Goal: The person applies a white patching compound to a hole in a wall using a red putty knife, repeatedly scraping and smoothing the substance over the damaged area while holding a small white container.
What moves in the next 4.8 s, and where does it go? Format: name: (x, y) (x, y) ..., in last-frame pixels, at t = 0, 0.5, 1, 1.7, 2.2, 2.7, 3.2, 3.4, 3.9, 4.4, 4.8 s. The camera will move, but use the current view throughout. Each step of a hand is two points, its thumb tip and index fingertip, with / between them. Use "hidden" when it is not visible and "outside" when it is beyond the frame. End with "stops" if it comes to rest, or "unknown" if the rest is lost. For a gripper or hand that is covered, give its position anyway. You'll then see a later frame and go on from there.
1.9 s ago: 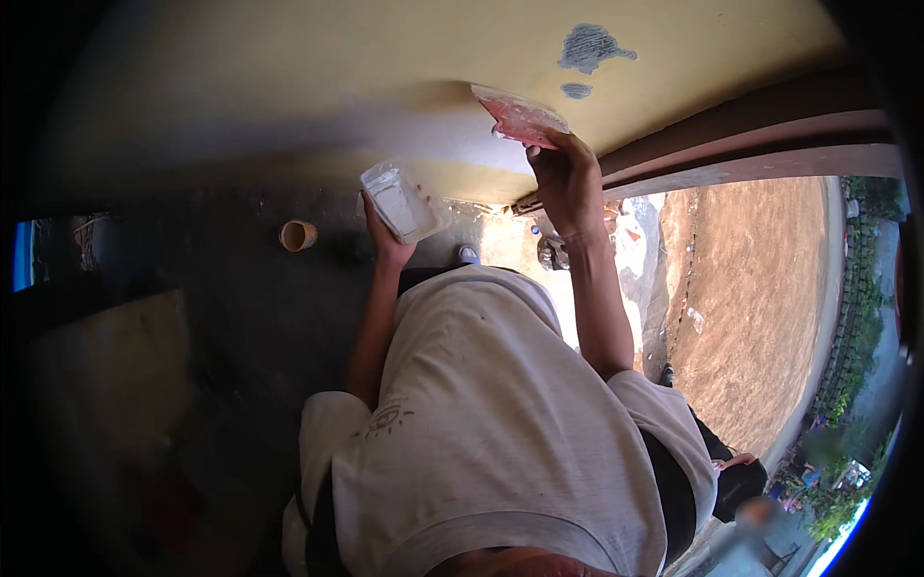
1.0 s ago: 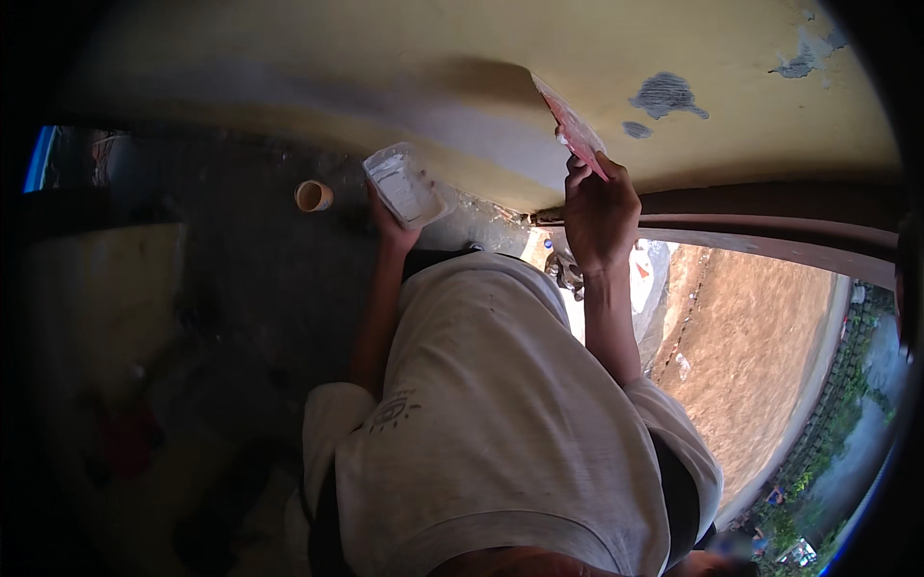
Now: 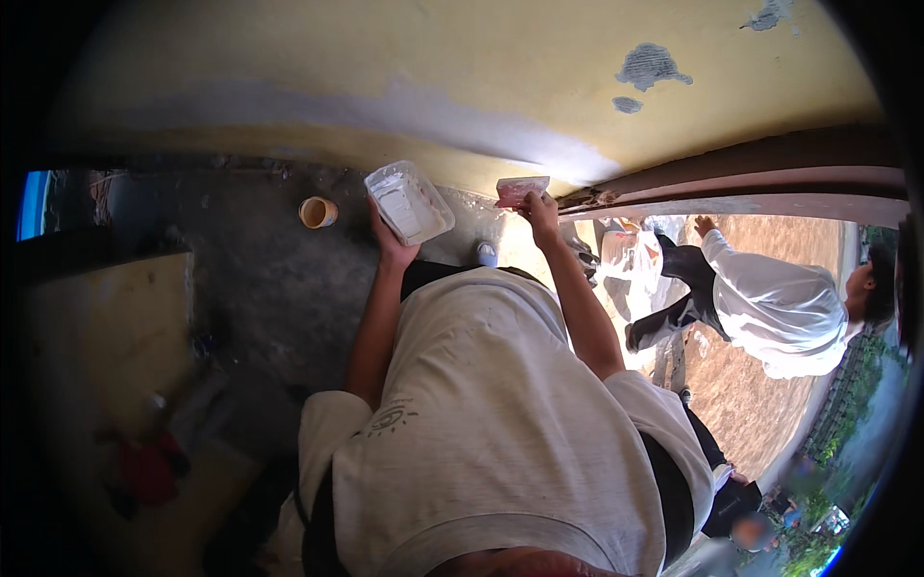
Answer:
red putty knife: (520, 190) (505, 118) (507, 127) (495, 142) (497, 189) (556, 153) (495, 192) (506, 174) (452, 195) (381, 216) (355, 226)
white plastic container of compound: (409, 202) (409, 204) (405, 206) (405, 204) (403, 207) (405, 208) (396, 206) (399, 206) (394, 206) (379, 213) (374, 225)
left hand: (369, 197)/(399, 179) (369, 196)/(400, 178) (365, 199)/(395, 180) (364, 198)/(396, 180) (363, 201)/(394, 183) (364, 196)/(400, 180) (355, 191)/(393, 179) (365, 186)/(396, 179) (360, 179)/(404, 173) (350, 192)/(386, 182) (349, 208)/(392, 196)
right hand: (529, 194)/(522, 191) (527, 145)/(514, 133) (527, 136)/(520, 135) (512, 148)/(503, 149) (512, 197)/(505, 195) (590, 174)/(577, 169) (508, 205)/(508, 201) (515, 182)/(515, 183) (469, 210)/(482, 190) (386, 206)/(393, 203) (362, 218)/(374, 209)

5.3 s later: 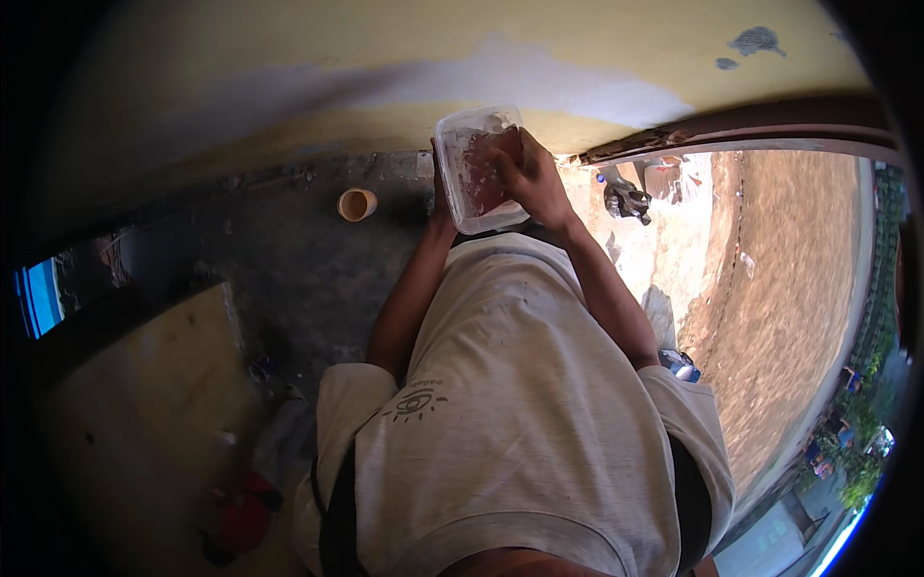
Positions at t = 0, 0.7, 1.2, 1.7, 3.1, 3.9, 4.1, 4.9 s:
red putty knife: (488, 167) (604, 131) (672, 109) (628, 83) (597, 91) (631, 67) (641, 107) (683, 108)
white plastic container of compound: (482, 170) (490, 154) (488, 154) (487, 153) (479, 155) (481, 156) (481, 156) (501, 148)
left hand: (433, 146)/(493, 139) (447, 133)/(494, 127) (444, 130)/(488, 119) (443, 131)/(486, 121) (441, 134)/(476, 123) (440, 136)/(478, 124) (442, 135)/(479, 125) (460, 128)/(495, 114)
right hand: (494, 152)/(502, 147) (619, 143)/(611, 137) (695, 125)/(684, 119) (654, 94)/(645, 87) (617, 94)/(605, 88) (664, 81)/(651, 74) (665, 126)/(654, 124) (715, 129)/(702, 117)

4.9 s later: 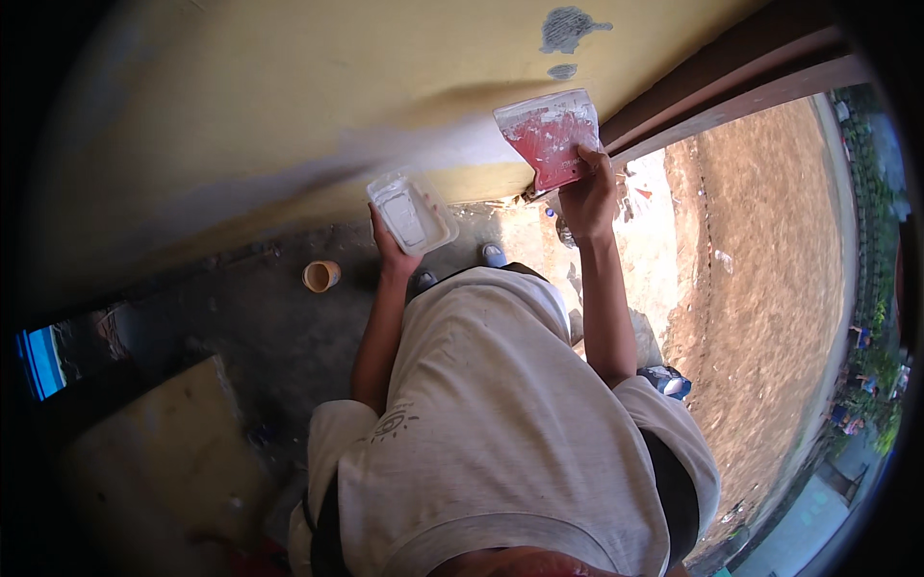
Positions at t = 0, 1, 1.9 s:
red putty knife: (550, 136) (492, 142) (344, 275)
white plastic container of compound: (411, 213) (423, 218) (357, 273)
left hand: (372, 204)/(402, 184) (383, 220)/(415, 190) (312, 277)/(350, 249)
right hand: (589, 145)/(573, 138) (529, 141)/(512, 134) (354, 267)/(355, 256)

